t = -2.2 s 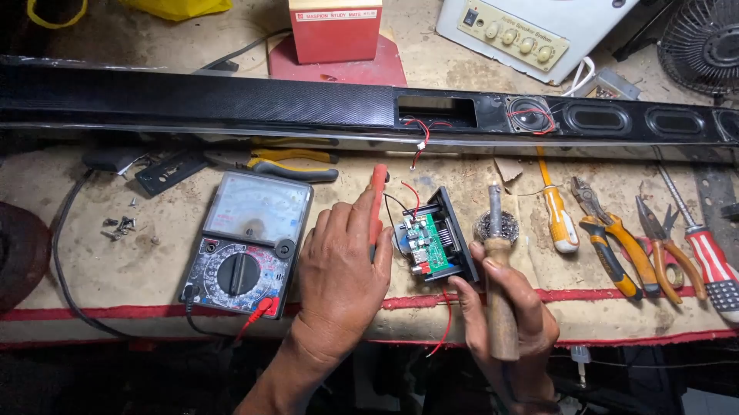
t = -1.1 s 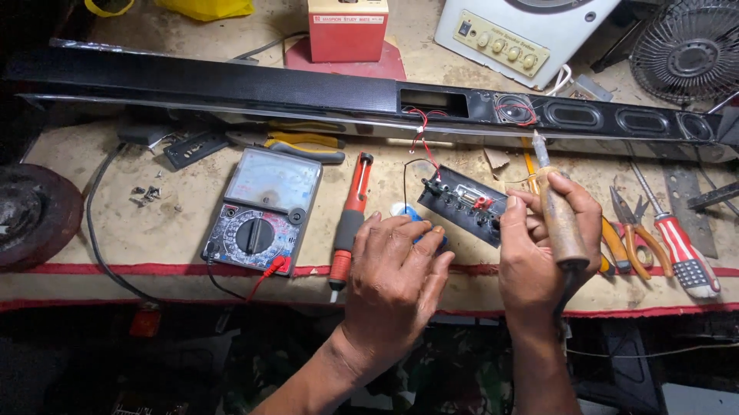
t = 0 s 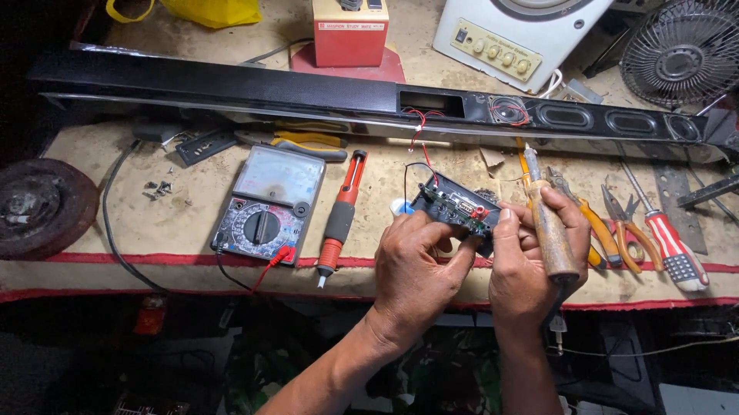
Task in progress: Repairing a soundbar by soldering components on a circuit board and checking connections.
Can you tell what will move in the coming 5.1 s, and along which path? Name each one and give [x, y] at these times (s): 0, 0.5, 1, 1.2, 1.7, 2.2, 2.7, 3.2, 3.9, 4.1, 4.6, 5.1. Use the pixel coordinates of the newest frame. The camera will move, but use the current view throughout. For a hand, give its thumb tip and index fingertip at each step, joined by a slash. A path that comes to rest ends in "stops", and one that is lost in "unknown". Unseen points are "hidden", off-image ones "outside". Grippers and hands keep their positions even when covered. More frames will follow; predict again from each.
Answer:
wooden-handled soldering iron: [543, 207] [551, 208] [557, 211] [553, 213] [563, 214] [569, 219] [530, 294] [495, 299] [485, 294] [486, 294] [492, 282] [498, 280]
green circuit board with black faceplate: [457, 210] [464, 210] [468, 211] [464, 214] [471, 213] [475, 213] [445, 255] [422, 273] [424, 276] [424, 275] [426, 259] [426, 259]
blue battery with white end: [404, 209] [404, 209] [404, 209] [404, 209] [404, 209] [404, 209] [409, 216] [420, 223] stops
left hand: [472, 240]/[458, 251] [477, 239]/[462, 249] [476, 245]/[463, 249] [471, 251]/[462, 251] [452, 251]/[457, 238] [465, 252]/[469, 239] [449, 294]/[456, 271] [430, 304]/[435, 288] [429, 304]/[437, 292] [428, 302]/[435, 287] [424, 289]/[427, 275] [425, 286]/[431, 273]
right hand: [511, 215]/[547, 195] [518, 213]/[556, 194] [521, 216]/[561, 199] [517, 218]/[556, 203] [528, 220]/[571, 202] [529, 224]/[574, 214] [495, 283]/[529, 307] [456, 295]/[494, 311] [457, 293]/[477, 298] [456, 293]/[478, 298] [459, 280]/[487, 288] [461, 281]/[492, 287]

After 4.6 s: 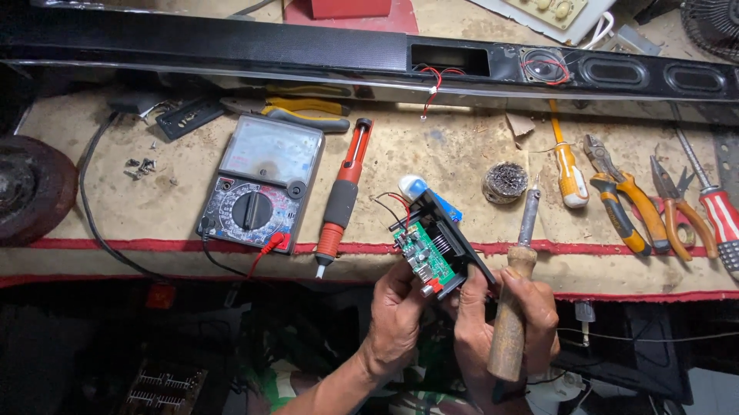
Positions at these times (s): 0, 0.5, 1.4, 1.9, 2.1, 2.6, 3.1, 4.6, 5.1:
wooden-handled soldering iron: [517, 274] [524, 271] [501, 254] [514, 267] [521, 309] [525, 279] [514, 262] [506, 336] [503, 334]
green circuit board with black faceplate: [439, 244] [439, 244] [425, 236] [433, 242] [436, 278] [435, 245] [426, 228] stops
left hand: [436, 277]/[440, 260] [437, 275]/[444, 259] [412, 272]/[425, 257] [432, 278]/[419, 268] [428, 319]/[425, 303] [431, 280]/[411, 281] [405, 257]/[411, 258] [401, 258]/[408, 261] [401, 256]/[404, 265]
right hand: [477, 269]/[511, 282] [479, 271]/[517, 281] [460, 258]/[493, 256] [469, 279]/[514, 273] [467, 324]/[523, 321] [465, 287]/[521, 286] [470, 277]/[509, 267] [518, 354]/[516, 327] [507, 352]/[511, 324]

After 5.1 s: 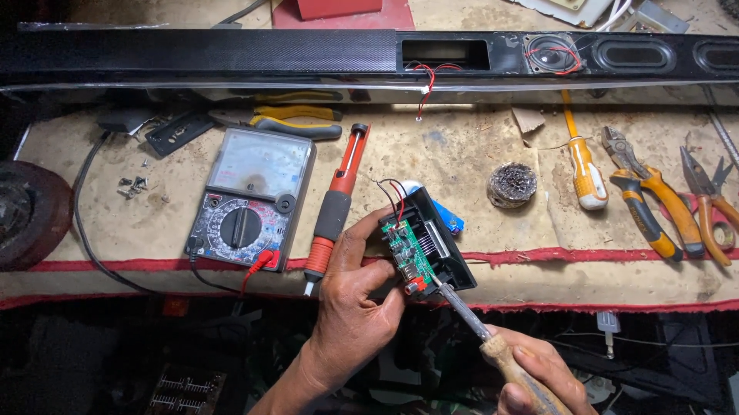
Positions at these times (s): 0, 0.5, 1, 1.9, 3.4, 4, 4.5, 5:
left hand: [394, 274]/[396, 284] [388, 275]/[392, 284] [390, 275]/[400, 277] [385, 275]/[399, 275] [437, 303]/[412, 271] [430, 298]/[406, 280] [435, 301]/[407, 273] [413, 282]/[410, 264]
right hand: [512, 381]/[516, 349] [512, 387]/[514, 344] [510, 392]/[513, 346] [513, 387]/[515, 345] [510, 395]/[512, 344] [507, 395]/[509, 344] [519, 400]/[523, 353] [519, 405]/[522, 351]

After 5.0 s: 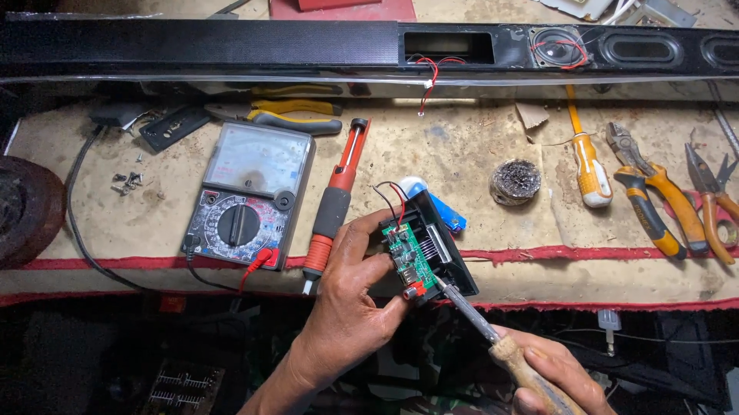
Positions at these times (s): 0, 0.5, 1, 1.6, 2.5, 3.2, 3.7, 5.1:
left hand: [415, 281]/[412, 262] [415, 280]/[412, 263] [407, 278]/[410, 267] [406, 279]/[402, 278] [407, 278]/[409, 269] [402, 280]/[403, 278] [396, 280]/[399, 278] [395, 278]/[389, 287]

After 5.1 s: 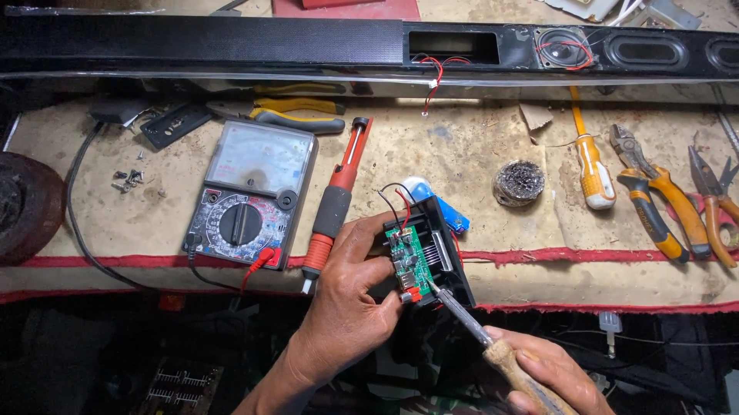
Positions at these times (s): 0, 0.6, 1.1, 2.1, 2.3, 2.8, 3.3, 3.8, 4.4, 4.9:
wooden-handled soldering iron: [509, 364] [524, 377] [516, 297] [496, 260] [499, 262] [524, 307] [519, 305] [518, 237] [554, 219] [533, 240]
green circuit board with black faceplate: [425, 254] [426, 262] [446, 255] [418, 216] [416, 218] [406, 221] [415, 219] [420, 214] [432, 214] [424, 222]
tiny electronic component with metal pins: hidden hidden hidden [416, 283] [416, 285] [412, 282] [422, 285] [424, 286] [444, 294] [425, 291]
left hand: [397, 278]/[392, 287] [408, 275]/[407, 274] [423, 278]/[422, 281] [415, 286]/[406, 282] [414, 290]/[406, 283] [404, 287]/[399, 281] [415, 288]/[408, 280] [418, 285]/[413, 278] [440, 293]/[430, 285] [421, 291]/[414, 282]
right hand: [512, 405]/[517, 355] [553, 413]/[535, 369] [446, 311]/[517, 309] [437, 270]/[489, 272] [444, 276]/[494, 273] [486, 333]/[515, 316] [477, 315]/[507, 315] [463, 244]/[508, 242] [488, 229]/[550, 228] [470, 250]/[532, 245]

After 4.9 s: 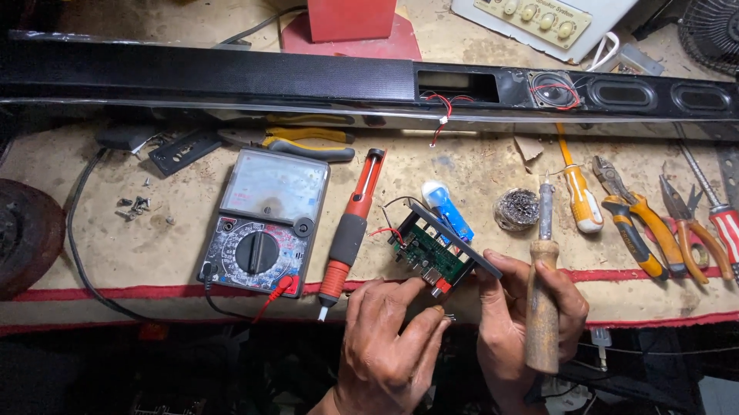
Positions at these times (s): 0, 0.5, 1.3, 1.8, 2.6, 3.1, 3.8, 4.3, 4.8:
wooden-handled soldering iron: [544, 266] [544, 253] [596, 373] [540, 358] [531, 348] [532, 349] [563, 369] [544, 283] [567, 272]
green circuit board with black faceplate: [442, 250] [445, 253] [449, 257] [450, 257] [450, 259] [449, 259] [450, 261] [451, 265] [463, 253]
tiny electronic component with metal pins: [449, 317] [443, 300] [446, 299] [445, 301] [444, 302] [445, 302] [443, 306] [443, 310] [444, 315]
left hand: [446, 317]/[437, 309] [434, 304]/[436, 295] [442, 302]/[439, 296] [439, 304]/[438, 294] [439, 305]/[438, 297] [438, 304]/[437, 298] [437, 307]/[435, 304] [438, 312]/[434, 308] [444, 315]/[440, 308]
right hand: [483, 275]/[545, 271] [487, 264]/[544, 252] [626, 376]/[562, 356] [541, 383]/[551, 344] [540, 362]/[545, 336] [542, 367]/[546, 338] [564, 406]/[580, 361] [497, 299]/[544, 286] [519, 270]/[567, 286]

